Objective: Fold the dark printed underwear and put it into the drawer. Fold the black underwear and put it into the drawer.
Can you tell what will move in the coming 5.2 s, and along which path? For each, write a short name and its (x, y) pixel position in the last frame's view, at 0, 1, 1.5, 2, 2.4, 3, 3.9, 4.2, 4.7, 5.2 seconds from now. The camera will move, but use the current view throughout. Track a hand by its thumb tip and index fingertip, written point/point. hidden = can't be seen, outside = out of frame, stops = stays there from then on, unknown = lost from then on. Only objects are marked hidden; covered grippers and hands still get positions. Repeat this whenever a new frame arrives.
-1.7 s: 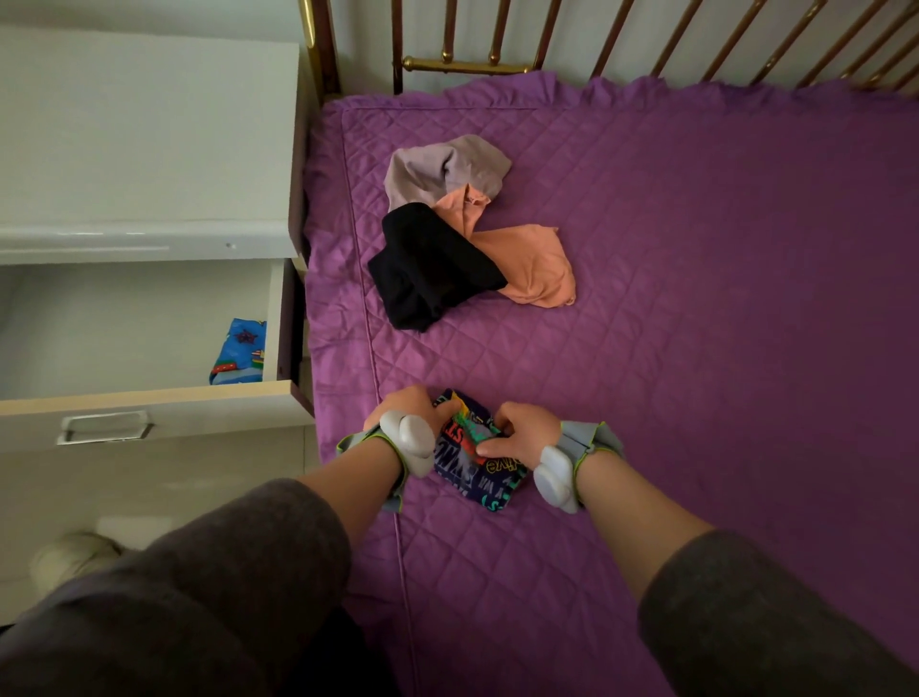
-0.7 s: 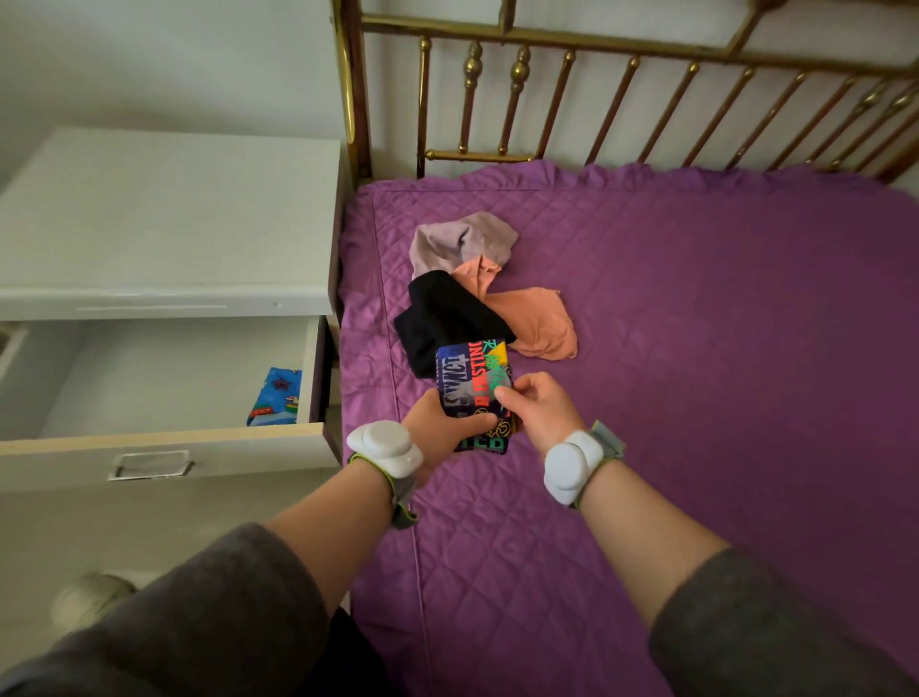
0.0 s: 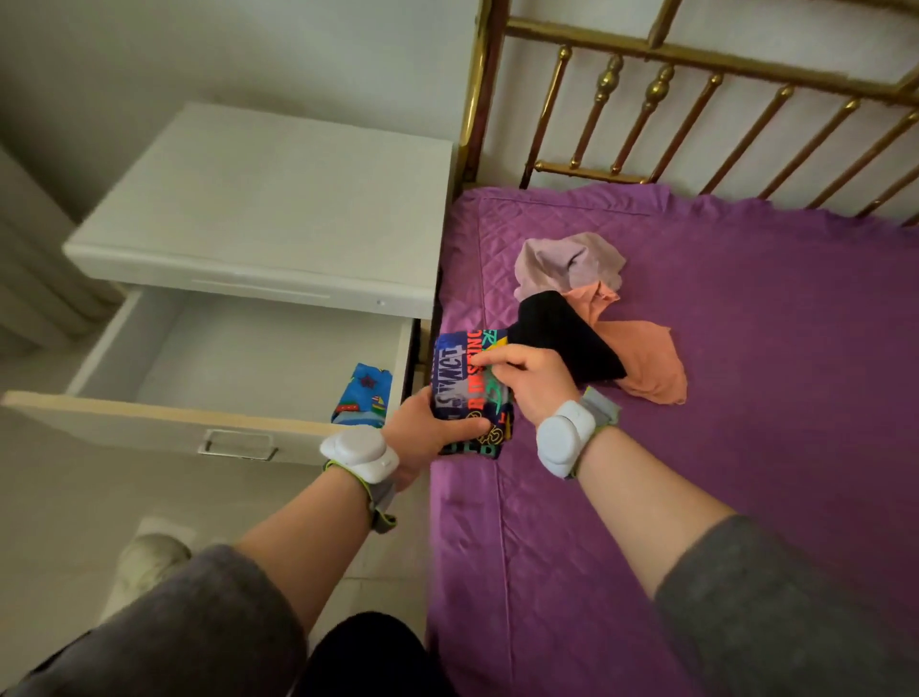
dark printed underwear: (471, 391) (358, 390) (355, 388) (352, 391) (352, 392) (355, 390) (365, 394) stops
black underwear: (563, 333) (563, 333) (563, 333) (563, 333) (563, 333) (563, 333) (563, 333) (563, 333) (544, 348) (654, 427)
left hand: (490, 427)/(481, 397) (365, 416)/(360, 407) (348, 425)/(350, 414) (364, 418)/(344, 413) (350, 421)/(334, 419) (358, 427)/(332, 414) (381, 361)/(369, 348) (493, 406)/(490, 395) (539, 403)/(516, 357) (621, 383)/(618, 368)
right hand: (495, 371)/(471, 360) (376, 360)/(364, 367) (370, 402)/(378, 384) (359, 408)/(366, 386) (367, 398)/(360, 414) (366, 409)/(380, 416) (414, 372)/(405, 360) (551, 365)/(545, 346) (579, 372)/(579, 367) (694, 347)/(680, 343)

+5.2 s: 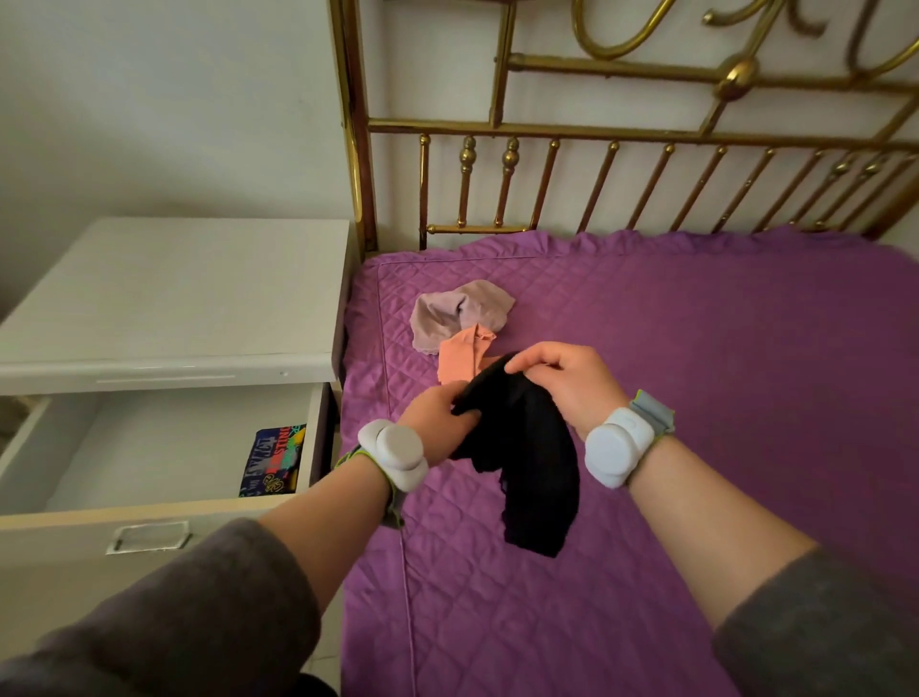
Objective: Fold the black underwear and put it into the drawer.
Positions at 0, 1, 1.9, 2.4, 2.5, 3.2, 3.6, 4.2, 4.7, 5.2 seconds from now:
black underwear: (524, 446) (503, 503) (506, 497) (501, 463) (502, 453) (530, 376) (502, 521) (499, 499) (499, 485) (497, 489)
left hand: (478, 411)/(479, 398) (472, 536)/(472, 499) (444, 498)/(453, 487) (405, 431)/(418, 427) (404, 420)/(417, 414) (419, 339)/(440, 335) (392, 533)/(412, 533) (403, 448)/(391, 443) (409, 460)/(420, 439) (477, 483)/(485, 439)
right hand: (527, 370)/(504, 369) (530, 569)/(523, 523) (537, 563)/(548, 482) (595, 465)/(589, 451) (601, 456)/(592, 447) (671, 379)/(645, 350) (615, 607)/(598, 563) (589, 479)/(592, 493) (584, 477)/(590, 457) (505, 498)/(501, 458)

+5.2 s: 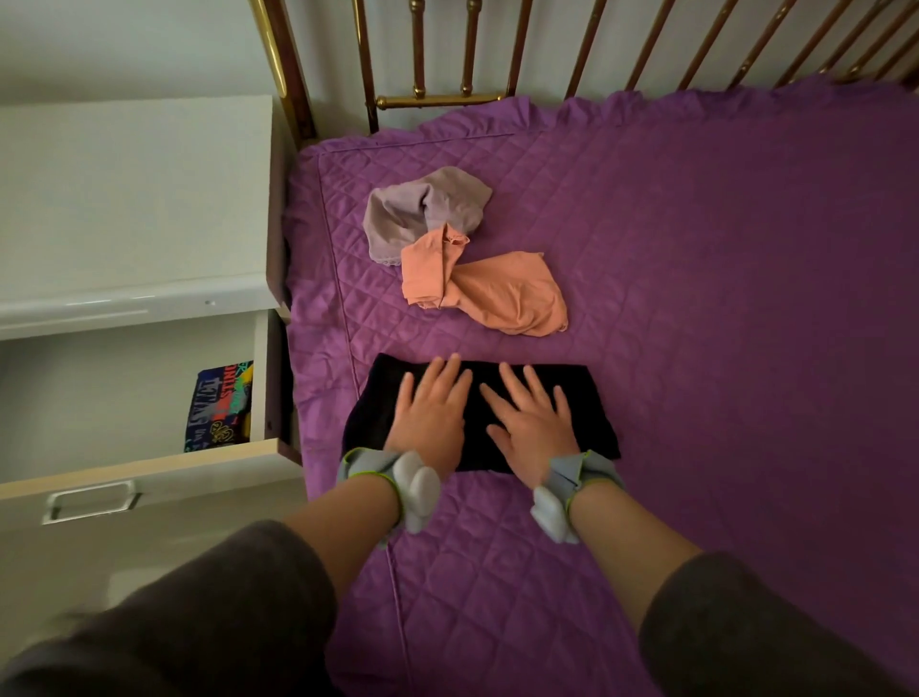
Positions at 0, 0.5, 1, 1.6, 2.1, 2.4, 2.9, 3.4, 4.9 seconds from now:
black underwear: (480, 417) (479, 420) (481, 417) (479, 414) (477, 401) (482, 450) (457, 433) (486, 429) (493, 432)
left hand: (456, 413)/(463, 362) (456, 437)/(452, 382) (458, 433)/(452, 380) (448, 466)/(467, 410) (403, 402)/(413, 399) (399, 405)/(388, 401) (377, 424)/(351, 430) (401, 407)/(386, 387) (425, 420)/(422, 390)
right hand: (489, 425)/(482, 382) (501, 430)/(507, 384) (503, 427)/(510, 382) (494, 440)/(504, 385) (543, 410)/(535, 394) (563, 389)/(565, 386) (542, 406)/(546, 379) (428, 462)/(419, 409) (552, 409)/(575, 403)

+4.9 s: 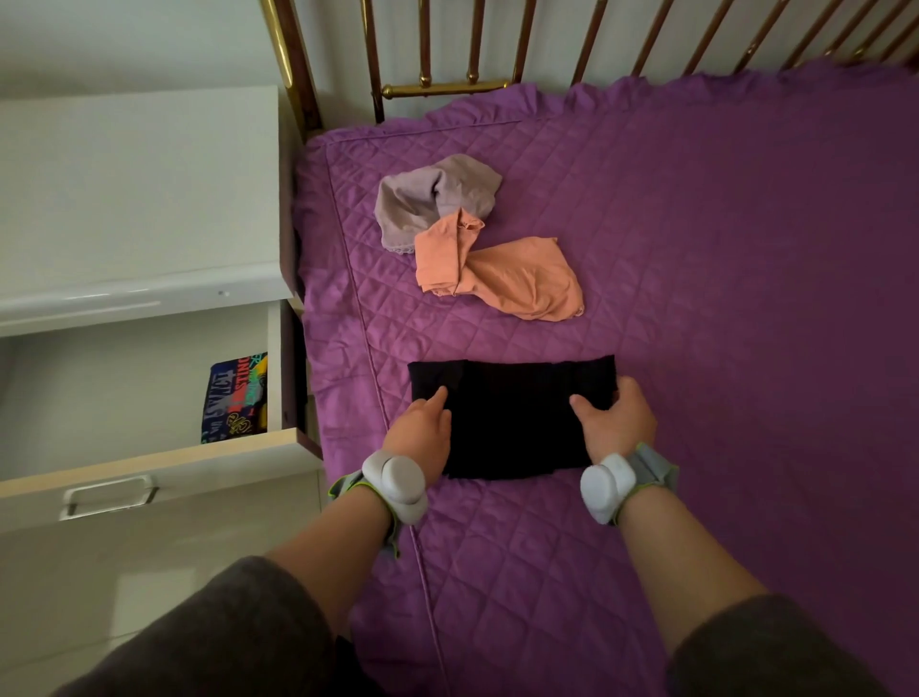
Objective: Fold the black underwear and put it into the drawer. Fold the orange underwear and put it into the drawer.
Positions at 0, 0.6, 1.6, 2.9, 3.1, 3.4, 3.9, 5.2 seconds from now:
black underwear: (514, 417) (488, 417) (478, 419) (356, 369) (261, 362) (135, 386) (152, 405) (179, 412)
left hand: (445, 406)/(441, 376) (452, 436)/(409, 372) (457, 431)/(464, 392) (369, 394)/(366, 387) (264, 374)/(269, 366) (96, 385)/(90, 363) (148, 430)/(160, 418) (109, 376)/(141, 372)
right hand: (573, 392)/(596, 386) (520, 417)/(521, 378) (498, 406)/(484, 414) (382, 332)/(391, 343) (284, 320)/(300, 324) (174, 336)/(183, 340) (176, 367)/(168, 373) (144, 348)/(177, 353)

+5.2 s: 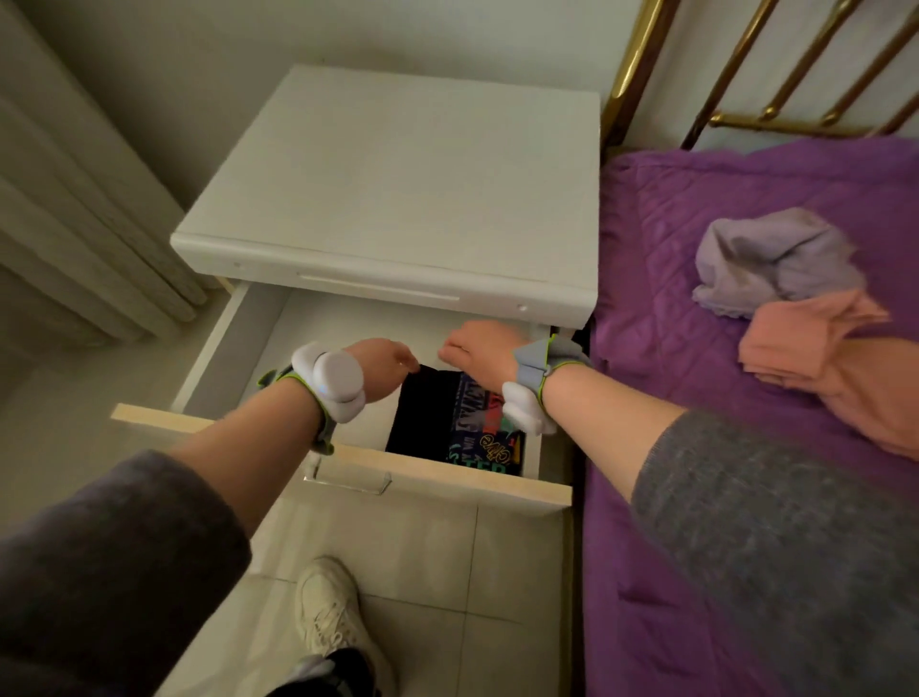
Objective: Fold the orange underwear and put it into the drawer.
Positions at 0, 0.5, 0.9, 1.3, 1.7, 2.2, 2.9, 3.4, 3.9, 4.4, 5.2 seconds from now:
orange underwear: (840, 365) (840, 365) (840, 365) (822, 399) (917, 549) (897, 631) (809, 517) (805, 514) (875, 544) (878, 492) outside
left hand: (404, 363)/(420, 363) (736, 499)/(724, 438) (723, 552)/(716, 433) (740, 537)/(724, 426) (878, 538)/(856, 434) (910, 579)/(899, 589) (734, 568)/(754, 526) (729, 547)/(740, 522) (867, 511)/(867, 511) outside outside
right hand: (439, 343)/(455, 353) (765, 433)/(754, 438) (879, 454)/(852, 426) outside outside outside outside outside outside outside outside

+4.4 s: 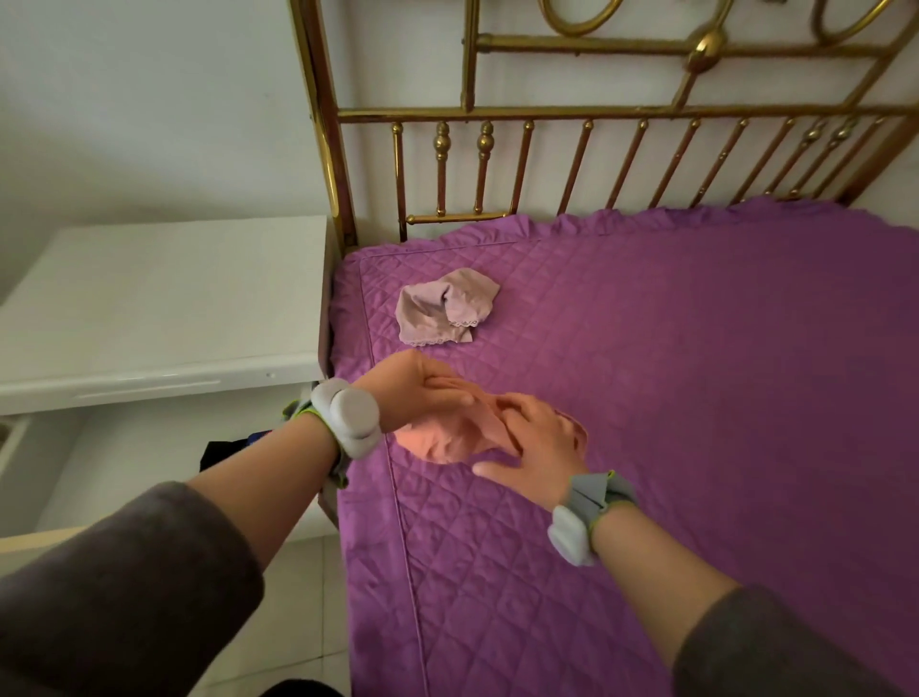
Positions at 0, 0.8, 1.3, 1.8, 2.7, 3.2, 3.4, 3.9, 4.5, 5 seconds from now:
orange underwear: (474, 427) (471, 326) (475, 444) (480, 458) (478, 450) (479, 453) (478, 453) (475, 444) (474, 434) (490, 502)
left hand: (472, 400)/(472, 400) (378, 247)/(388, 243) (384, 465)/(391, 459) (383, 417)/(372, 412) (389, 432)/(401, 401) (462, 457)/(463, 417) (463, 459)/(460, 424) (464, 507)/(464, 447) (406, 441)/(423, 433) (407, 465)/(383, 460)
right hand: (475, 466)/(486, 430) (592, 278)/(589, 270) (571, 475)/(582, 471) (578, 437)/(594, 420) (578, 458)/(584, 425) (506, 453)/(519, 418) (506, 452)/(523, 421) (478, 493)/(487, 447) (538, 452)/(522, 444) (553, 467)/(556, 458)

